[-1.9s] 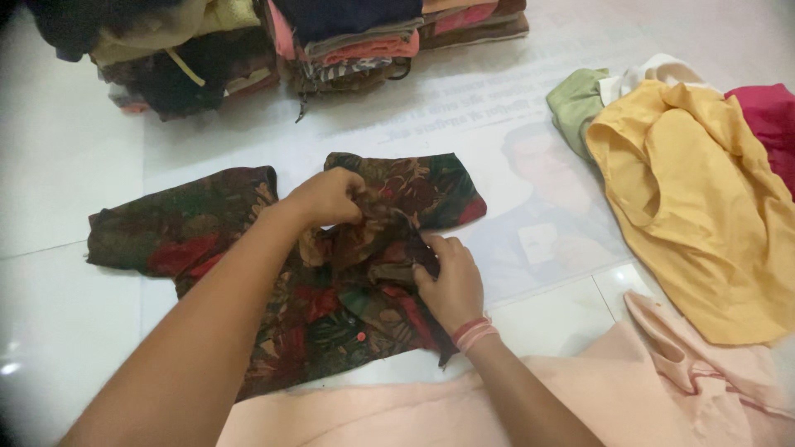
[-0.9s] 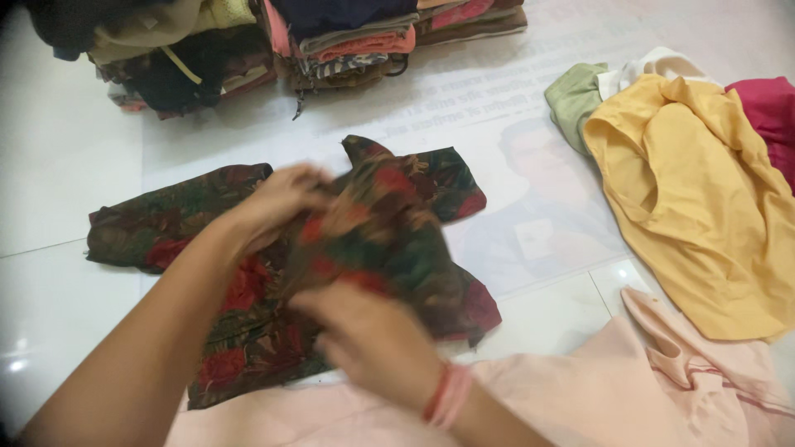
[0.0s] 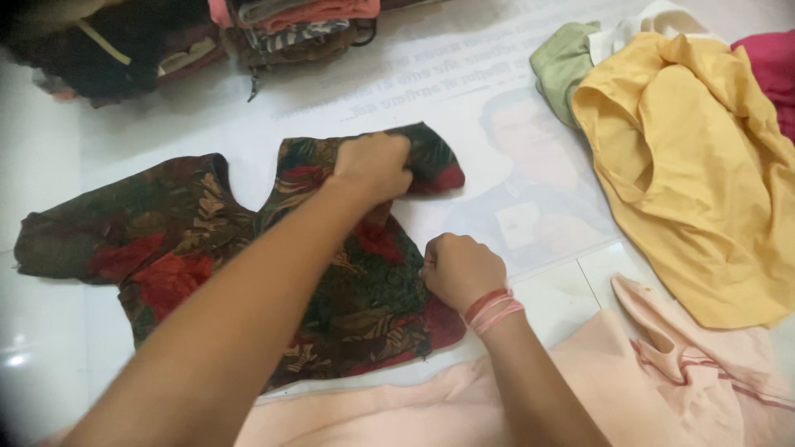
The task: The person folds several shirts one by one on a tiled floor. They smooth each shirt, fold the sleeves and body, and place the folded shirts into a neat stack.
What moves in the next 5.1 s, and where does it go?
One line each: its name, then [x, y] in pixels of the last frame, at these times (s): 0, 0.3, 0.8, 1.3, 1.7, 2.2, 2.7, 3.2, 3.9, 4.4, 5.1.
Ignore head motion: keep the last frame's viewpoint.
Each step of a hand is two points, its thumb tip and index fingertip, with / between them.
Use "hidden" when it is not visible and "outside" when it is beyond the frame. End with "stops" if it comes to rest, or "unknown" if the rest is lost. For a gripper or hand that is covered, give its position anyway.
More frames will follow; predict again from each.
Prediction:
dark floral blouse: [255, 255] [320, 279] [302, 271] [317, 269] [288, 279] [282, 288] [309, 277] [358, 235] [426, 220] [376, 226] [362, 251]
left hand: [402, 176]/[398, 168] [417, 96]/[411, 105] [370, 148]/[372, 139] [309, 295]/[282, 245] [240, 333]/[171, 280] [157, 303]/[142, 296] [92, 212]/[99, 221] [320, 80]/[306, 83] [505, 83]/[486, 78] [344, 279]/[329, 220] [425, 221]/[412, 168]
right hand: [423, 273]/[433, 272] [488, 242]/[492, 236] [471, 277]/[481, 252] [413, 291]/[408, 229] [375, 331]/[375, 263] [146, 422]/[180, 394] [210, 372]/[204, 353] [395, 295]/[388, 275] [483, 261]/[495, 248] [435, 280]/[471, 244] [459, 157]/[480, 159]

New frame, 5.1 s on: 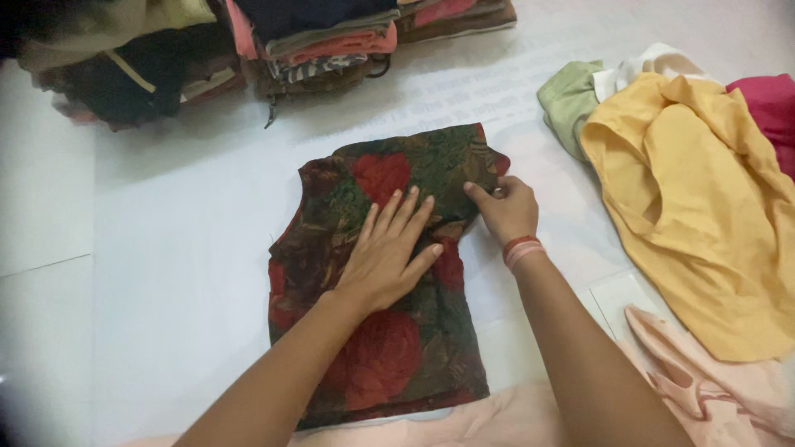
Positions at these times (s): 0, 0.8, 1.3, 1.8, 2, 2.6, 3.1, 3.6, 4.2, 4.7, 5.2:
dark floral blouse: [373, 273] [399, 269] [383, 279] [390, 261] [380, 266] [378, 274] [371, 233] [372, 251] [335, 196] [190, 125] [161, 232]
left hand: [439, 248]/[427, 195] [439, 234]/[425, 197] [338, 173]/[351, 185] [322, 322]/[275, 295] [323, 351]/[277, 317] [244, 259]/[293, 269] [372, 245]/[342, 187] [400, 300]/[382, 236] [262, 280]/[265, 216] [0, 144]/[115, 133] [189, 267]/[147, 235]
right hand: [470, 185]/[489, 187] [496, 170]/[502, 159] [331, 271]/[331, 215] [465, 325]/[498, 294] [450, 347]/[475, 284] [482, 271]/[465, 268] [438, 222]/[478, 188] [416, 261]/[414, 249] [345, 195]/[326, 165] [171, 126]/[173, 58] [204, 294]/[202, 258]

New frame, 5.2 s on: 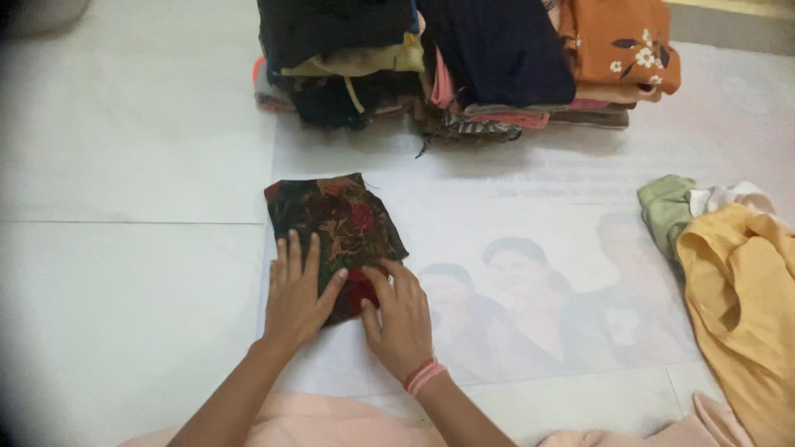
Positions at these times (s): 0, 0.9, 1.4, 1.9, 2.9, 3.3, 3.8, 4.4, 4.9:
dark floral blouse: [335, 242] [346, 228] stops
light green shirt: [665, 211] [665, 211] [665, 211] [737, 297] outside [562, 283] [451, 316] [444, 326] [490, 333]
yellow shirt: [748, 310] [748, 310] [794, 309] outside outside stops
left hand: [340, 275]/[309, 238] [513, 285]/[513, 240] [625, 336]/[640, 297] [699, 322]/[714, 312] [785, 252]/[790, 251] [631, 191]/[596, 206] outside/[578, 18] [541, 126]/[519, 181] [407, 316]/[414, 277]
right hand: [369, 304]/[373, 274] [601, 301]/[615, 267] outside outside outside outside [514, 287]/[497, 255] [473, 305]/[484, 260] [724, 237]/[645, 223]

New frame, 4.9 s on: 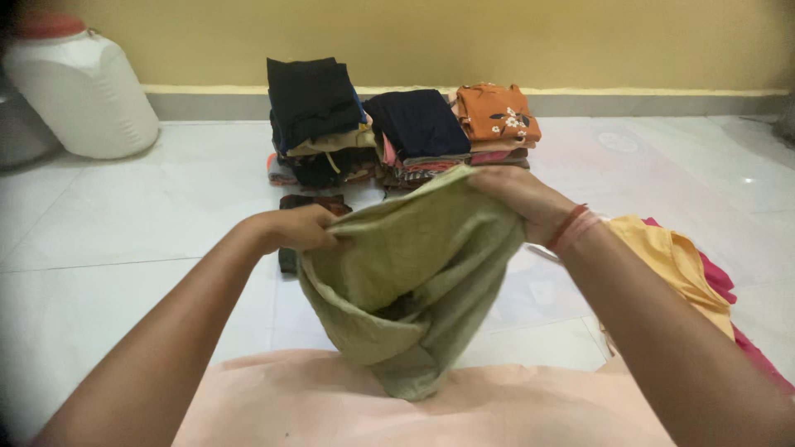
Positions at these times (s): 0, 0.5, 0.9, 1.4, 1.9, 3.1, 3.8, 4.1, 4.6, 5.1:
light green shirt: [410, 279] [421, 248] [412, 314] [402, 264] [407, 303] [402, 328] [414, 312] [418, 264] [417, 247] [426, 219]
left hand: [348, 251]/[355, 242] [331, 175]/[342, 163] [398, 337]/[395, 308] [276, 216]/[280, 213] [396, 312]/[395, 284] [389, 318]/[378, 310] [391, 275]/[384, 284] [419, 223]/[410, 216] [388, 110]/[382, 94] [377, 103]/[385, 111]
right hand: [473, 179]/[455, 185] [546, 156]/[521, 155] [428, 304]/[425, 292] [523, 214]/[516, 217] [440, 299]/[435, 289] [441, 318]/[446, 320] [455, 227]/[444, 221] [505, 123]/[485, 114] [564, 118]/[566, 75] [590, 80]/[578, 100]

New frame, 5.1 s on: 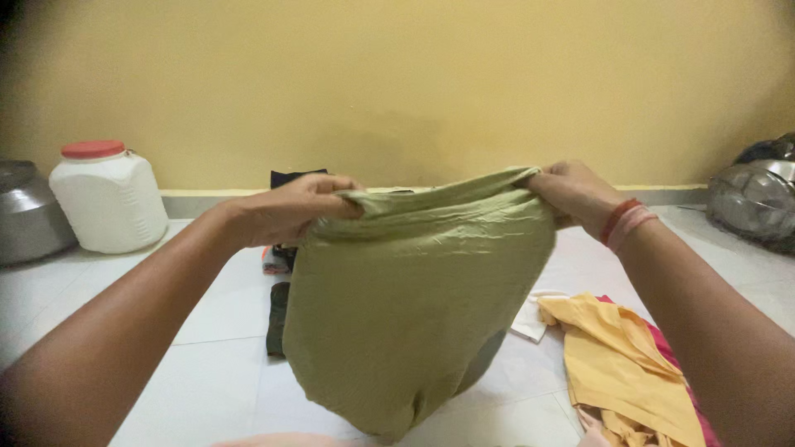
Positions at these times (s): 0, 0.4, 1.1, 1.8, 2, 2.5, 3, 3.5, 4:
light green shirt: [404, 298] [419, 323] [452, 345] [443, 366] [440, 368] [444, 364] [432, 367] [418, 375] [428, 364]
left hand: [356, 211]/[364, 213] [357, 198]/[355, 174] [402, 248]/[419, 255] [455, 284]/[439, 287] [434, 253]/[437, 275] [424, 301]/[418, 262] [404, 271]/[412, 255] [426, 282]/[406, 275] [392, 249]/[416, 264]
right hand: [532, 181]/[527, 195] [498, 225]/[472, 218] [487, 263]/[501, 243] [469, 247]/[463, 255] [439, 286]/[442, 267] [494, 260]/[491, 247] [449, 281]/[457, 275] [468, 273]/[452, 277] [429, 297]/[434, 286]

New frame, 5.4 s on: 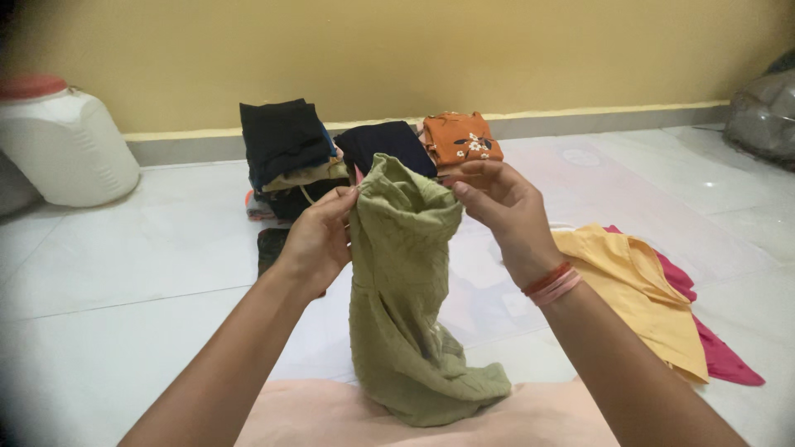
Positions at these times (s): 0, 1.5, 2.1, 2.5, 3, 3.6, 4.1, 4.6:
light green shirt: [400, 298] [421, 292] [354, 303] [382, 324] [393, 297] [400, 305] [386, 307] [386, 309]
left hand: [353, 187]/[364, 197] [394, 250]/[390, 250] [345, 177]/[370, 192] [388, 278]/[372, 232] [372, 211]/[384, 216] [367, 262]/[359, 252] [375, 184]/[405, 200] [393, 230]/[403, 192]
right hand: [459, 190]/[461, 170] [483, 171]/[467, 177] [409, 312]/[405, 294] [446, 225]/[434, 226] [464, 215]/[478, 201] [475, 222]/[458, 224] [414, 247]/[409, 223] [394, 272]/[382, 263]

